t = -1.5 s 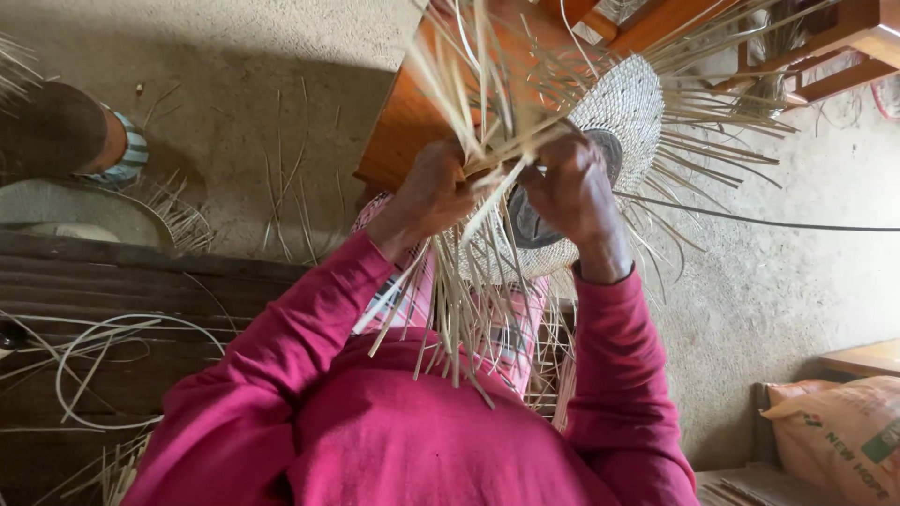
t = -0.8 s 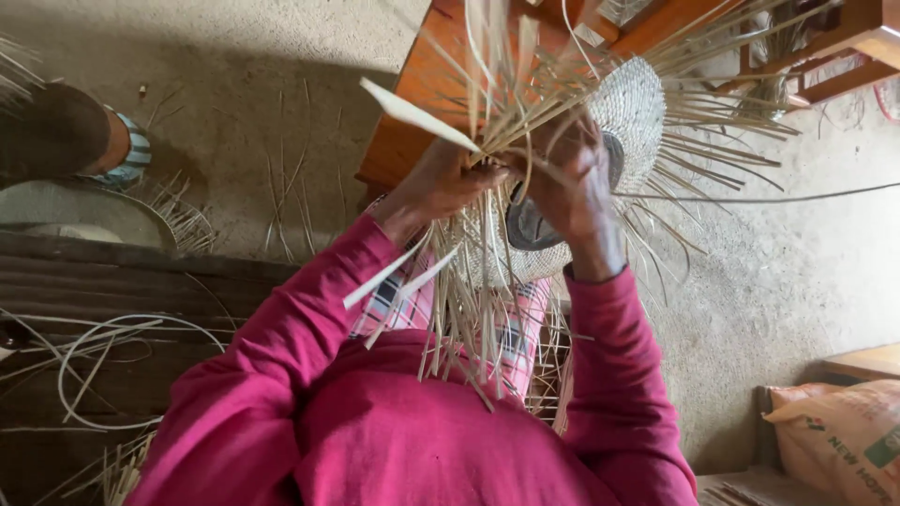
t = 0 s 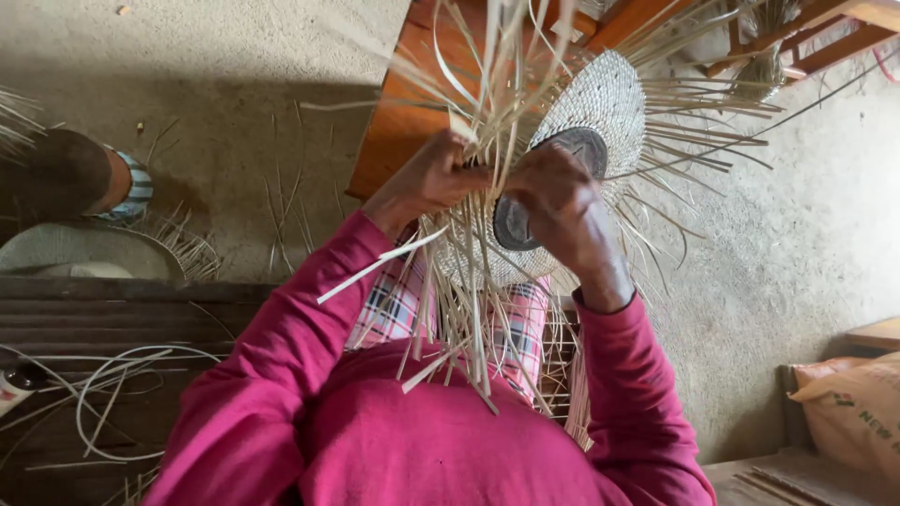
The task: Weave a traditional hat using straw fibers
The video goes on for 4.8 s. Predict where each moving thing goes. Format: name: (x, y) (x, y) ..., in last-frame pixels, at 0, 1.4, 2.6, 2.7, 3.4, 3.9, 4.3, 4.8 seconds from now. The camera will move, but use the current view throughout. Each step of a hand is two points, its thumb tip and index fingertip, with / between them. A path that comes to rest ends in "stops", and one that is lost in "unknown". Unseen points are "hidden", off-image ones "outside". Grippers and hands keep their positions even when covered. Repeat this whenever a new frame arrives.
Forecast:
left hand: (505, 167)/(480, 183) (506, 165)/(494, 170) (501, 168)/(490, 171) (504, 170)/(470, 175) (504, 166)/(471, 158) (513, 164)/(497, 97) (478, 191)/(474, 161) (423, 217)/(393, 221)
right hand: (507, 187)/(504, 189) (535, 189)/(530, 166) (629, 104)/(638, 102) (513, 216)/(480, 209) (517, 171)/(509, 163) (529, 185)/(518, 193) (379, 251)/(368, 255) (393, 273)/(374, 267)

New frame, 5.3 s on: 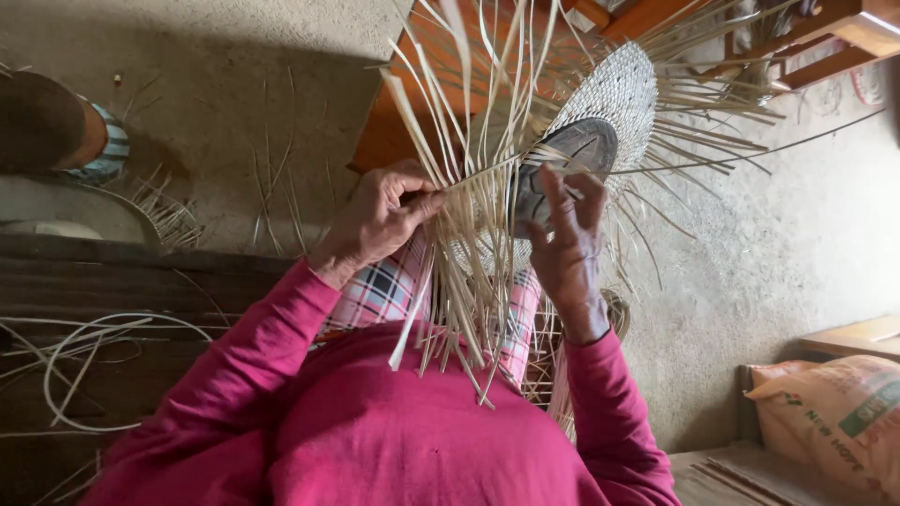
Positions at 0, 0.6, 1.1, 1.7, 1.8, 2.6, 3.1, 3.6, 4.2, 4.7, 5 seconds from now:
left hand: (452, 200)/(445, 203) (438, 188)/(432, 198) (440, 190)/(430, 202) (443, 177)/(445, 185) (445, 181)/(441, 191) (444, 189)/(442, 180) (461, 188)/(449, 186) (457, 174)/(453, 184) (458, 177)/(456, 183) (471, 169)/(469, 176) (470, 174)/(466, 179)
right hand: (538, 213)/(539, 166) (636, 96)/(652, 65) (444, 176)/(435, 175) (445, 195)/(450, 192) (447, 190)/(451, 186) (438, 188)/(446, 184) (431, 165)/(437, 166) (473, 213)/(467, 192) (469, 204)/(468, 189) (483, 178)/(484, 163) (486, 183)/(475, 174)

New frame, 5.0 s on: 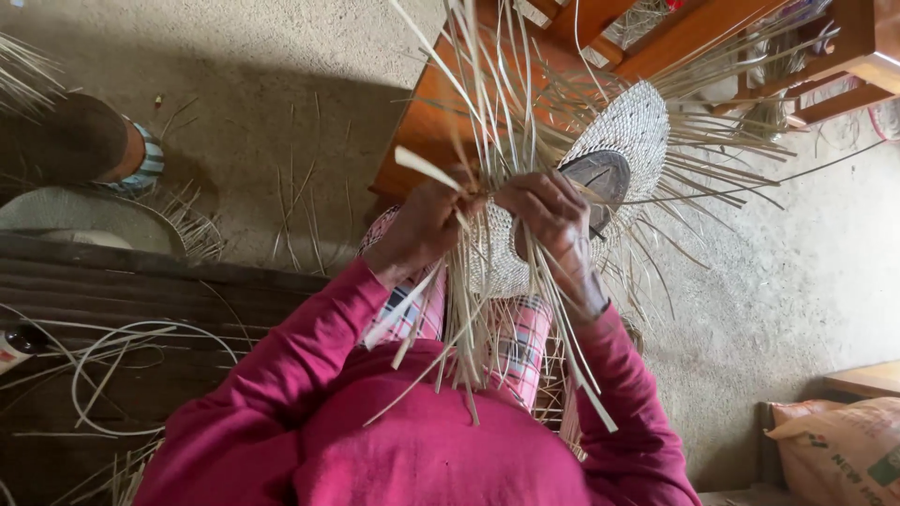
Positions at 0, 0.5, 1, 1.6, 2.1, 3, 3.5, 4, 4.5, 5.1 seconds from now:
left hand: (486, 199)/(482, 203) (490, 189)/(489, 192) (488, 192)/(485, 204) (488, 207)/(492, 201) (506, 185)/(494, 192) (508, 177)/(499, 177) (516, 187)/(505, 183) (515, 176)/(515, 182) (516, 181)/(501, 187) (532, 175)/(527, 187)
right hand: (502, 207)/(491, 198) (500, 217)/(498, 206) (505, 205)/(511, 209) (506, 192)/(506, 188) (509, 181)/(515, 191) (512, 172)/(533, 151) (515, 159)/(529, 174) (515, 160)/(526, 163) (534, 158)/(542, 153) (531, 147)/(549, 163)

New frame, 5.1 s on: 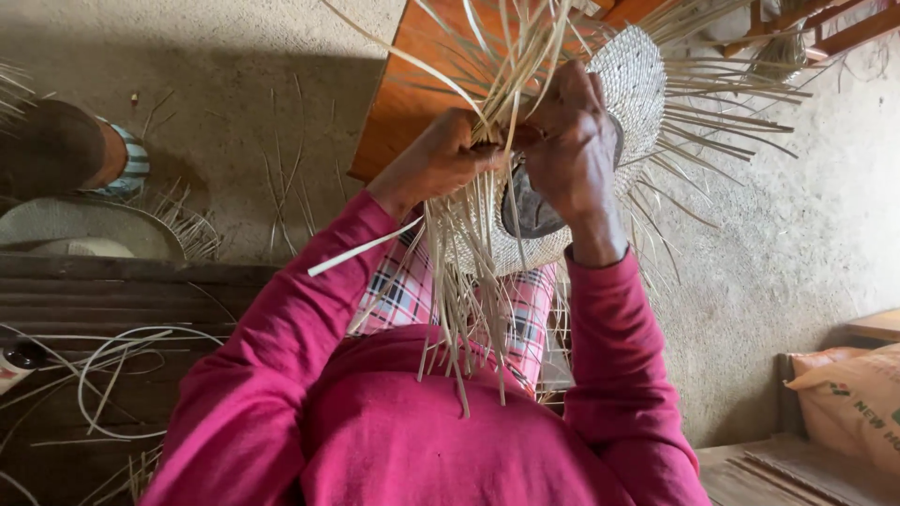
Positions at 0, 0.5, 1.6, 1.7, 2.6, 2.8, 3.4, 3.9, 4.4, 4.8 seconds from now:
left hand: (514, 152)/(510, 165) (511, 152)/(496, 164) (485, 131)/(486, 138) (504, 150)/(487, 155) (512, 153)/(517, 112) (515, 152)/(503, 125) (526, 148)/(508, 146) (463, 162)/(461, 152) (432, 191)/(422, 201) (436, 182)/(430, 192)
right hand: (513, 120)/(533, 136) (523, 149)/(542, 155) (596, 72)/(622, 45) (563, 126)/(552, 139) (536, 153)/(521, 144) (529, 146)/(524, 134) (559, 185)/(555, 205) (407, 241)/(393, 240) (399, 248)/(388, 256) (517, 193)/(532, 147)

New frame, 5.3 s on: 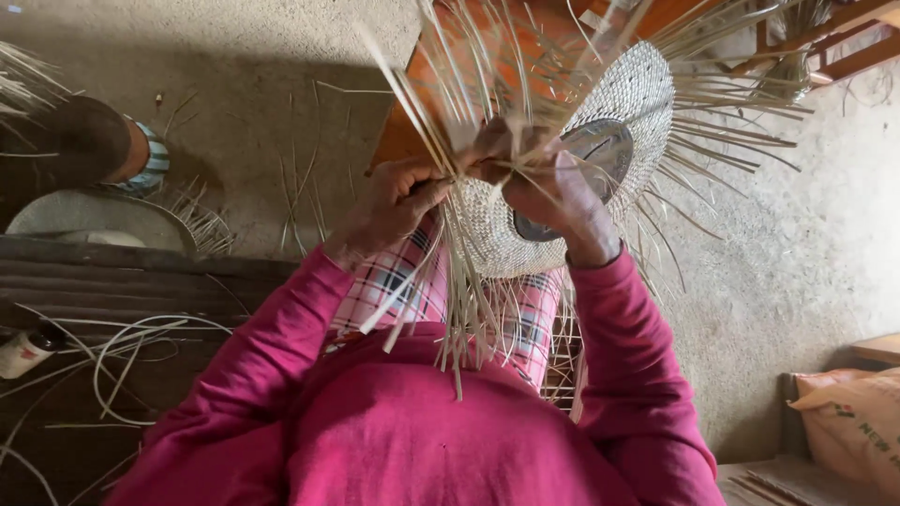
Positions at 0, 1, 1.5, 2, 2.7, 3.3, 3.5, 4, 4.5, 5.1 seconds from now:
left hand: (450, 192)/(450, 206) (456, 172)/(470, 159) (464, 169)/(461, 170) (463, 185)/(466, 170) (470, 178)/(482, 167) (463, 185)/(465, 179) (474, 173)/(476, 167) (494, 165)/(470, 186) (491, 161)/(488, 180) (497, 159)/(482, 176)
right hand: (456, 185)/(465, 175) (457, 149)/(459, 145) (460, 155)/(471, 159) (463, 165)/(470, 166) (479, 146)/(488, 152) (490, 156)/(494, 160) (492, 158)/(500, 168) (500, 157)/(500, 158) (500, 182)/(500, 171) (507, 174)/(513, 177)

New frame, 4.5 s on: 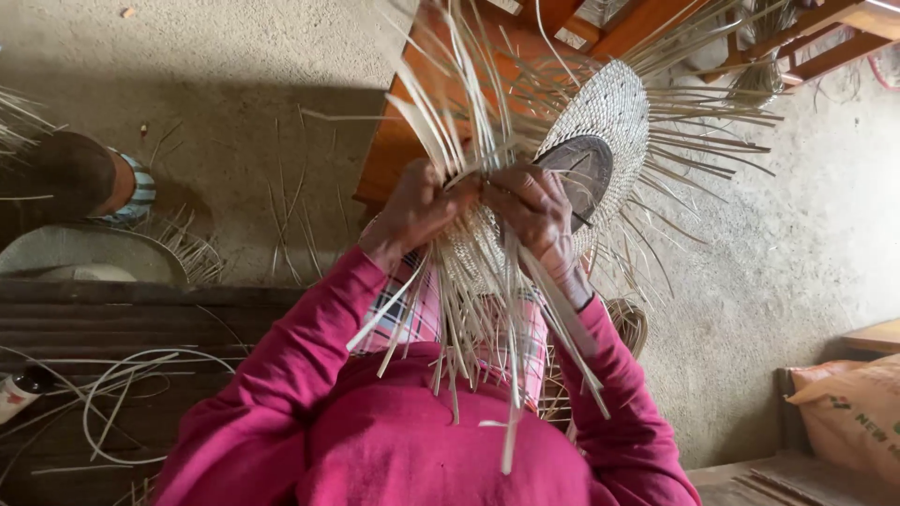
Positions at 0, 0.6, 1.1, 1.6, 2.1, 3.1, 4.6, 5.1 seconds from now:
partly woven straw hat with dark center disc: (551, 188) (550, 188) (551, 188) (550, 184) (550, 188) (557, 183) (582, 190) (569, 191)
left hand: (471, 181)/(469, 199) (477, 179)/(464, 195) (486, 171)/(474, 177) (492, 170)/(482, 172) (489, 173)/(484, 173) (511, 164)/(489, 175) (481, 169)/(489, 144) (504, 143)/(473, 127)
right hand: (481, 202)/(480, 191) (487, 194)/(494, 196) (493, 176)/(504, 172) (483, 161)/(488, 155) (503, 152)/(508, 149) (521, 162)/(521, 184) (521, 226)/(516, 217) (521, 239)/(477, 252)

